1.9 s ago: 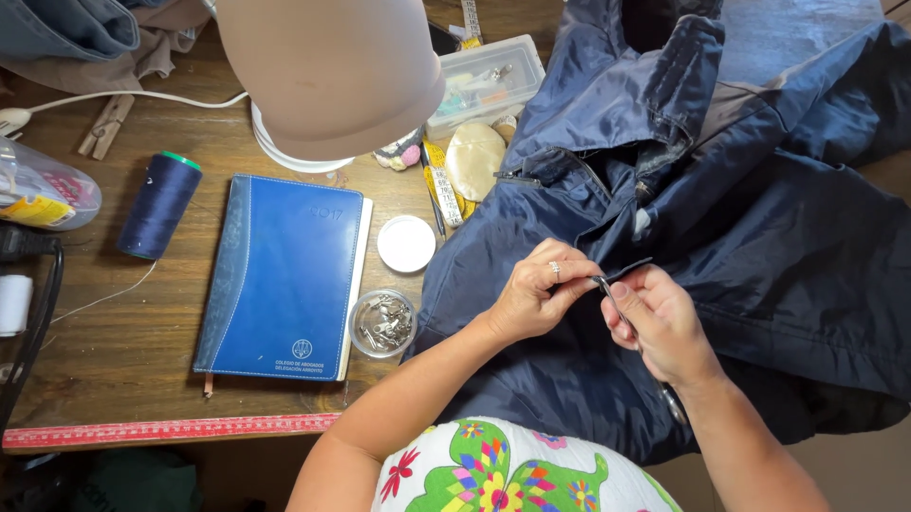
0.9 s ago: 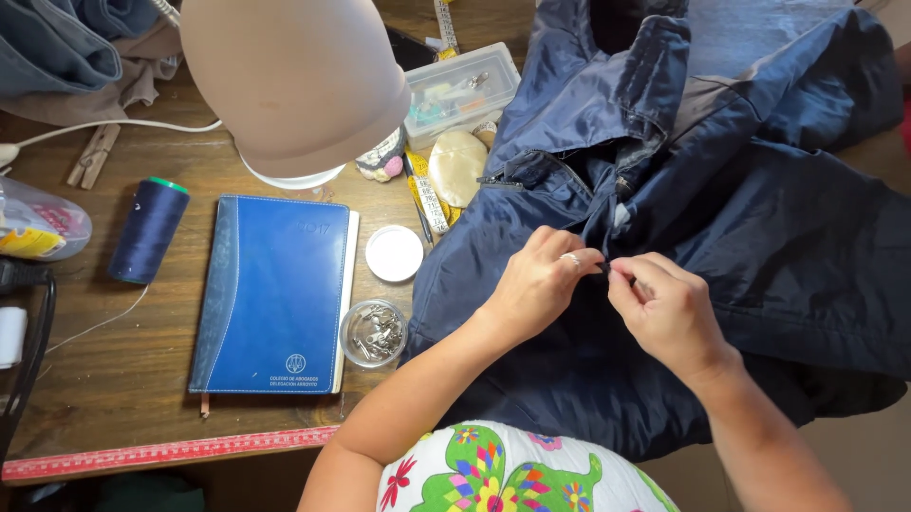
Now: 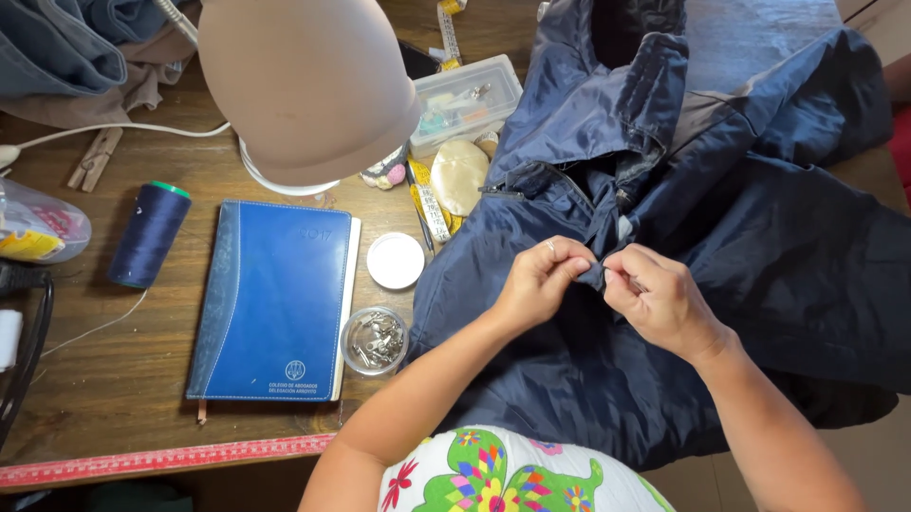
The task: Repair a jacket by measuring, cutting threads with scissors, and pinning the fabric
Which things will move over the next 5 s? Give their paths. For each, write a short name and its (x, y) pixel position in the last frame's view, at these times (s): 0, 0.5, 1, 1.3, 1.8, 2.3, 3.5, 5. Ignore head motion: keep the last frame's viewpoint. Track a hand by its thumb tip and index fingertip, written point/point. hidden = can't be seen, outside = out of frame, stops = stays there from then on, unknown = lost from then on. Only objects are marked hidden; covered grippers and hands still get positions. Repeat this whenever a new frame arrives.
metal scissors: (643, 294) (637, 296) (630, 297) (638, 294) (652, 288) hidden (626, 343) (641, 329)
left hand: (589, 261)/(591, 266) (580, 270)/(574, 265) (574, 273)/(573, 274) (576, 270)/(573, 269) (584, 272)/(581, 268) (580, 265)/(579, 261) (583, 267)/(584, 262) (591, 277)/(598, 270)
right hand: (610, 266)/(607, 274) (595, 264)/(596, 279) (598, 267)/(599, 269) (591, 273)/(596, 269) (603, 273)/(603, 273) (596, 263)/(591, 261) (628, 310)/(615, 312) (609, 296)/(620, 298)

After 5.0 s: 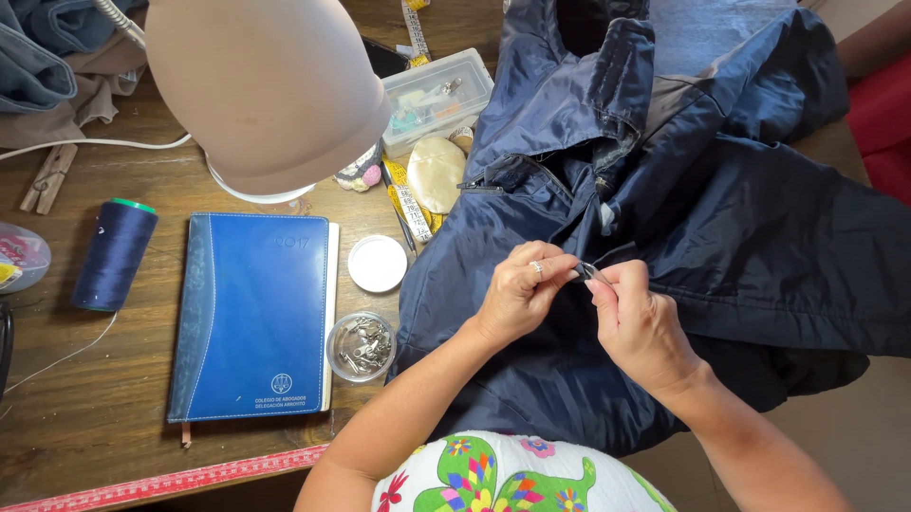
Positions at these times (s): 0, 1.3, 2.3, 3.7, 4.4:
metal scissors: (626, 316) (623, 312) (609, 327) (608, 338) (603, 346)
right hand: (593, 285)/(604, 287) (598, 273)/(604, 250) (582, 288)/(589, 280) (585, 288)/(597, 282) (589, 289)/(605, 289)

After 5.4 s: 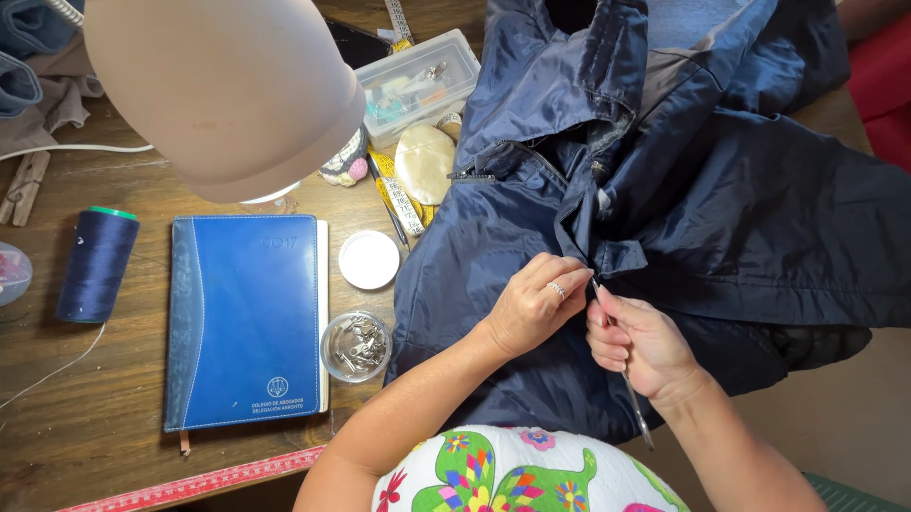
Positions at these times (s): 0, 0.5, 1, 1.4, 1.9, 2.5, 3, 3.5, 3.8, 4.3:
metal scissors: (622, 364) (601, 359) (633, 355) (642, 362) (634, 373) (613, 359) (635, 313) (604, 298) (604, 291) (608, 286)
left hand: (584, 277)/(590, 278) (586, 275)/(590, 272) (595, 283)/(594, 278) (591, 278)/(591, 274) (590, 280)/(597, 279) (581, 280)/(585, 279) (579, 277)/(579, 271) (573, 274)/(575, 265) (567, 270)/(569, 259) (558, 265)/(559, 265)
right hand: (603, 288)/(597, 323) (605, 287)/(587, 325) (601, 299)/(593, 321) (618, 286)/(591, 313) (613, 296)/(602, 330) (644, 266)/(620, 295) (592, 281)/(595, 272) (581, 275)/(581, 281) (584, 267)/(581, 276) (578, 266)/(581, 276)

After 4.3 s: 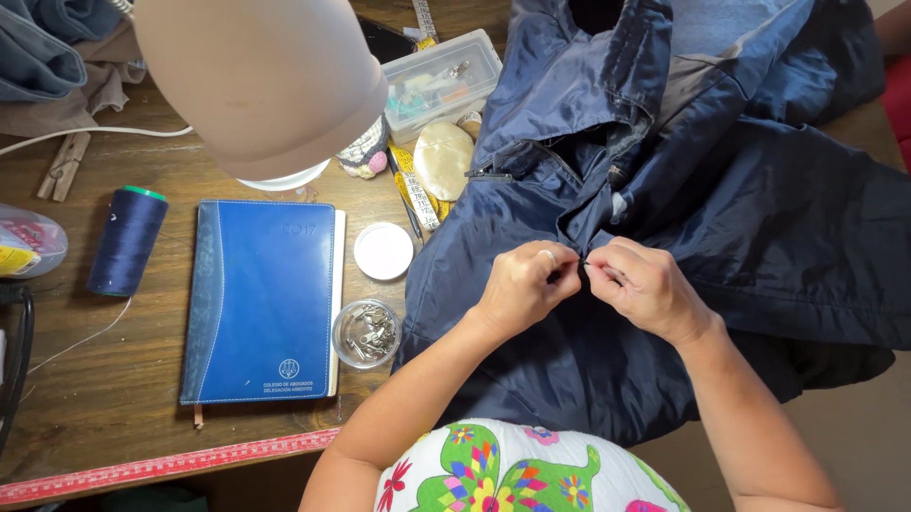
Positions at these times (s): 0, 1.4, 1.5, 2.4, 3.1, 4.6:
metal scissors: (621, 284) (613, 287) (612, 284) (621, 280) (635, 284) (658, 346)
right hand: (591, 263)/(594, 273) (582, 259)/(579, 261) (580, 261)/(579, 262) (588, 258)/(590, 261) (589, 269)/(595, 261) (603, 284)/(614, 313)

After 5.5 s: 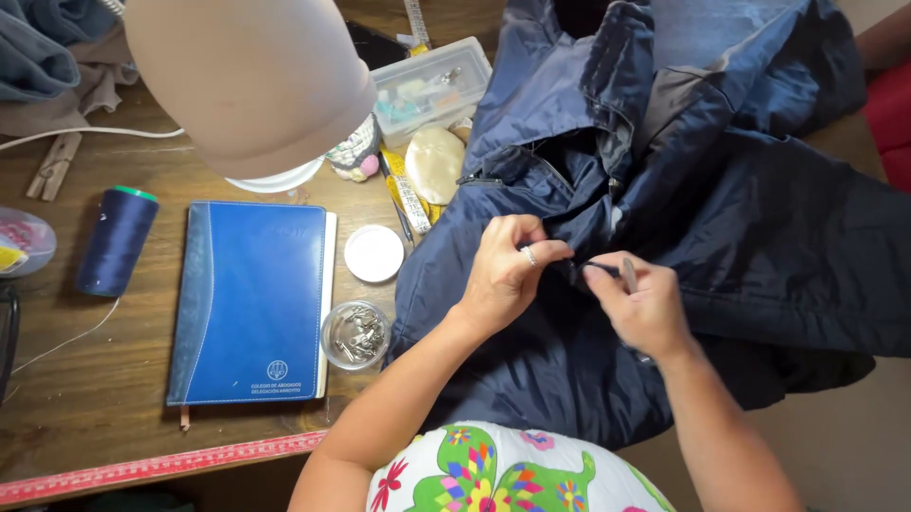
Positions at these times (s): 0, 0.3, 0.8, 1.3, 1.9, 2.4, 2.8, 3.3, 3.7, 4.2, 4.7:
metal scissors: (636, 306) (595, 295) (574, 269) (575, 244) (563, 252) hidden hidden hidden hidden (577, 270) (596, 263)
left hand: (552, 254)/(566, 262) (541, 259)/(532, 251) (525, 254)/(523, 253) (523, 253)/(520, 253) (513, 244)/(515, 248) (520, 246)/(521, 247) (519, 246)/(519, 244) (518, 244)/(518, 243) (505, 240)/(504, 241) stops
right hand: (589, 272)/(591, 264) (560, 254)/(556, 255) (534, 245)/(536, 237) (533, 241)/(524, 228) (526, 242)/(525, 236) (536, 236)/(534, 240) (526, 237)/(528, 241) (527, 234)/(529, 242) (522, 230)/(527, 237) (541, 232)/(539, 224) (523, 244)/(543, 252)

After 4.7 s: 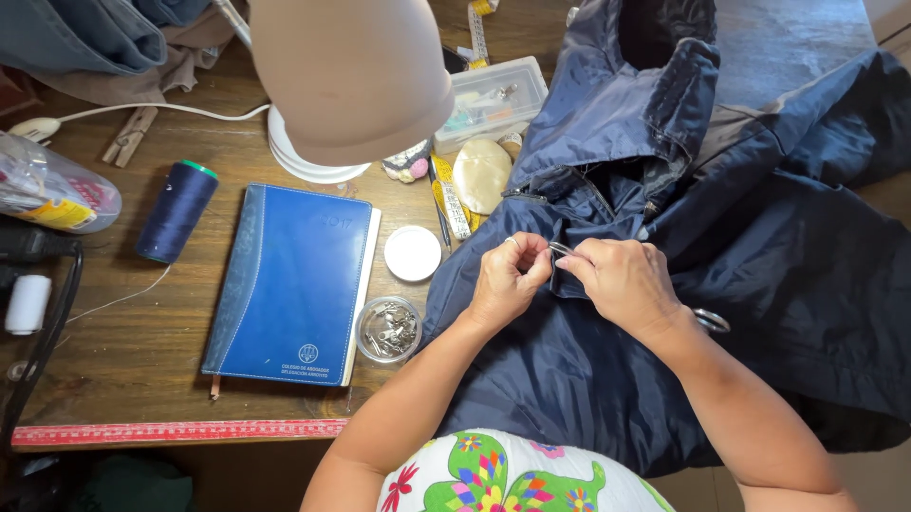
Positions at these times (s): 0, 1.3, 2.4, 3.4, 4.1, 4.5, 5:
metal scissors: (633, 284) (636, 269) (664, 315) (651, 343) (622, 346) (625, 343) (622, 354)
navy blue jacket: (675, 255) (677, 255) (694, 252) (685, 256) stops
left hand: (547, 254)/(547, 254) (566, 235)/(566, 222) (620, 249)/(631, 231) (619, 261)/(634, 253) (618, 270)/(628, 265) (620, 275)/(628, 279) (621, 275)/(632, 279)
right hand: (562, 257)/(580, 267) (584, 239)/(590, 247) (631, 250)/(631, 280) (630, 254)/(616, 283) (630, 264)/(603, 296) (619, 377)/(623, 356) (611, 412)/(598, 377)

